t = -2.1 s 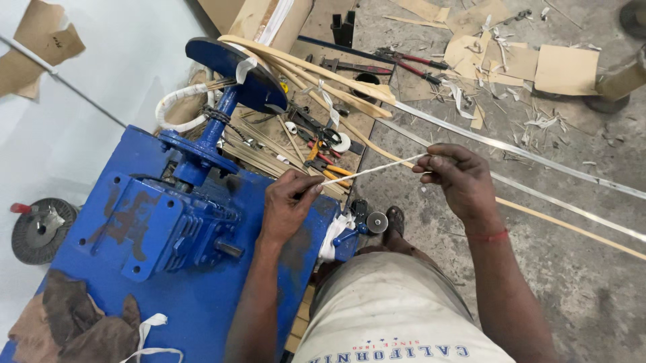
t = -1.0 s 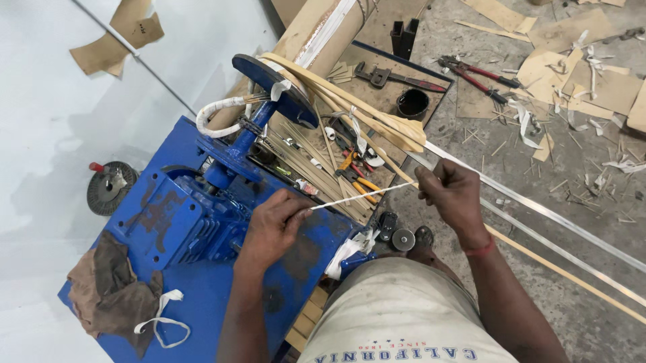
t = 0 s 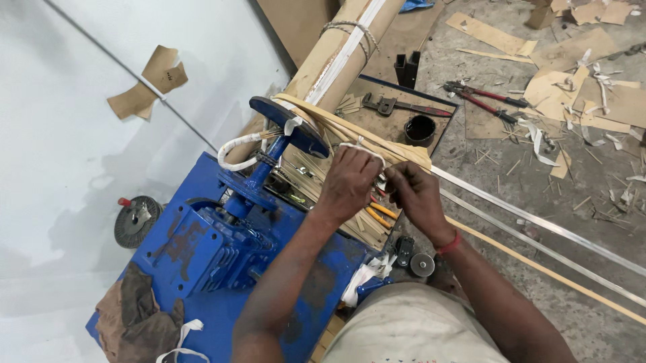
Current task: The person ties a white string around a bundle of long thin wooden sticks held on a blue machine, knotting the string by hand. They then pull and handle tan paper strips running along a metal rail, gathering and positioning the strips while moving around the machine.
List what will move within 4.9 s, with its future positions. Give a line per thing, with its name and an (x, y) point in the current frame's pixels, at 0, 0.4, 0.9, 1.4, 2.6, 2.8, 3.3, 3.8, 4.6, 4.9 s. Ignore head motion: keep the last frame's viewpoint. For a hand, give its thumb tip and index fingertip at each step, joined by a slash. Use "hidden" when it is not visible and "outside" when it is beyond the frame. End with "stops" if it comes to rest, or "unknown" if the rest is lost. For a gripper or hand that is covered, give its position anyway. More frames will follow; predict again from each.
white string: (371, 153) (372, 137) (377, 142) (367, 130) (369, 140) (371, 133) (357, 124) (362, 130) (370, 121) (365, 129)
left hand: (372, 165)/(377, 159) (367, 121)/(366, 117) (386, 129)/(383, 130) (373, 115)/(377, 115) (363, 123)/(364, 124) (369, 142)/(376, 136) (354, 133)/(347, 130) (355, 129)/(358, 125) (362, 139)/(365, 136) (357, 139)/(357, 137)
right hand: (391, 172)/(387, 178) (366, 176)/(371, 154) (389, 158)/(387, 150) (371, 153)/(375, 146) (360, 166)/(365, 172) (367, 169)/(374, 162) (353, 117)/(362, 120) (368, 133)/(352, 122) (371, 99)/(371, 101) (365, 117)/(360, 109)

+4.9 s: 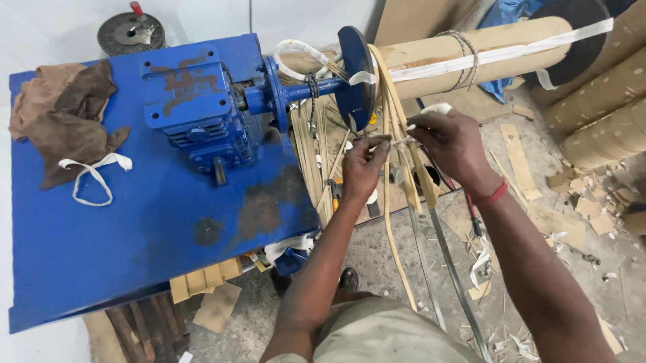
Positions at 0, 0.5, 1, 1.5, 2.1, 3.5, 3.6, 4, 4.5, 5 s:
white string: (402, 141) (391, 129) (398, 135) (393, 132) (404, 140) (397, 135) (400, 130) (399, 133) (400, 137) (403, 138)
large black scissors: hidden hidden hidden hidden hidden hidden hidden (359, 159) (379, 240) (384, 197)
left hand: (386, 143)/(387, 141) (392, 129)/(395, 131) (393, 136)/(398, 142) (394, 136)/(390, 129) (381, 140)/(383, 141) (388, 164)/(387, 158) (385, 163)/(383, 155) (384, 159)/(386, 149) (388, 149)/(387, 146) (386, 139)/(382, 139)
right hand: (413, 133)/(415, 123) (400, 142)/(400, 133) (397, 160)/(394, 151) (399, 121)/(403, 128) (403, 144)/(410, 135) (346, 178)/(343, 170) (354, 152)/(354, 150) (343, 187)/(341, 193) (351, 276)/(356, 272) (374, 222)/(372, 227)

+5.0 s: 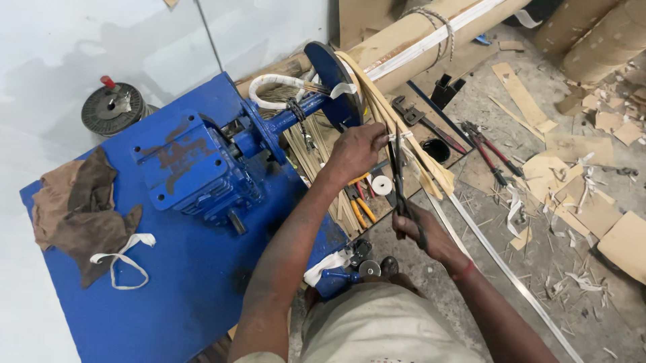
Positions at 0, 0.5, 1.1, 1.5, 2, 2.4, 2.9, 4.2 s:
large black scissors: (400, 192) (402, 198) (423, 223) (401, 195) (382, 197) hidden hidden hidden
left hand: (384, 136)/(380, 137) (385, 134)/(385, 136) (388, 150)/(383, 150) (379, 148)/(376, 152) (353, 169)/(353, 165) (311, 218)/(317, 206) (351, 275)/(360, 268) outside
right hand: (398, 221)/(397, 223) (398, 235)/(409, 238) (417, 265)/(422, 266) (395, 226)/(404, 230) (380, 235)/(390, 238) (360, 182)/(362, 183) outside outside

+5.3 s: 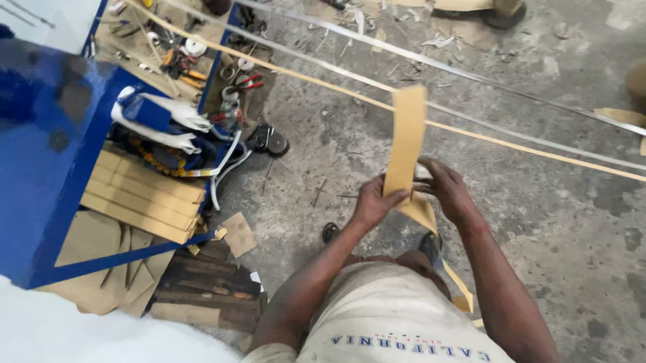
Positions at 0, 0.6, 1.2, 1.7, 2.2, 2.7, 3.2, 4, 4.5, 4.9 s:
long tan paper strip: (404, 182) (293, 120) (200, 86) (162, 47) (204, 79) (220, 95) (256, 31) (259, 65) (238, 112) (282, 65)
left hand: (405, 190)/(403, 181) (244, 89)/(244, 88) (134, 9)/(144, 8) (134, 4)/outside (121, 0)/outside (130, 9)/(141, 6) (155, 7)/(152, 7) (155, 2)/outside (157, 28)/(163, 9) (182, 26)/(180, 28)
right hand: (437, 169)/(424, 164) (280, 109)/(282, 112) (193, 66)/(195, 69) (164, 27)/(166, 20) (246, 134)/(254, 134) (266, 150)/(275, 155) (294, 89)/(317, 83) (267, 63)/(273, 55) (261, 151)/(274, 150) (328, 94)/(339, 92)

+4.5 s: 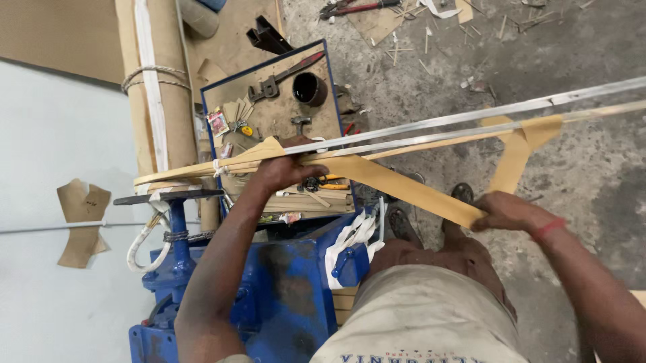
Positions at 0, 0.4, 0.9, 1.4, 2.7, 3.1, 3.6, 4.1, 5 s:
long tan paper strip: (444, 207) (485, 129) (467, 172) (456, 143) (502, 95) (479, 142) (575, 178) (563, 113) outside
left hand: (325, 173)/(319, 149) (331, 149)/(327, 151) (342, 139)/(332, 150) (349, 137)/(340, 133) (381, 142)/(372, 148) (379, 148)/(375, 157) (403, 163)/(416, 137) (414, 145)/(402, 156) (466, 121)/(455, 129)
right hand: (476, 229)/(479, 216) (574, 130)/(592, 118) (386, 150)/(392, 142) (411, 180)/(415, 171) (617, 93)/(609, 94) (452, 142)/(447, 133) outside (461, 159)/(445, 153) outside

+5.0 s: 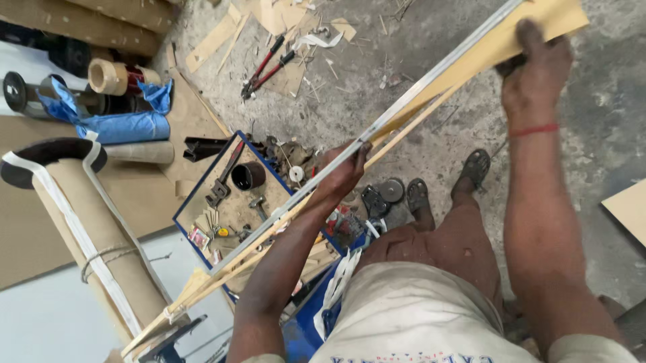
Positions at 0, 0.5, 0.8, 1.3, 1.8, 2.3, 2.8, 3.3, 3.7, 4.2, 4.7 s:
long tan paper strip: (490, 50) (521, 27) (500, 76) (549, 13) outside outside outside outside outside outside outside
left hand: (360, 145)/(360, 154) (384, 129)/(381, 139) (399, 124)/(385, 122) (424, 99)/(416, 96) (434, 75)/(425, 96) (458, 68)/(448, 83) (483, 50)/(476, 68) (507, 25)/(498, 44) (522, 22)/(510, 49) (547, 10)/(539, 44) outside/(568, 21)
right hand: (509, 46)/(508, 40) (527, 31)/(527, 29) (521, 69)/(517, 53) outside outside outside outside outside outside outside outside

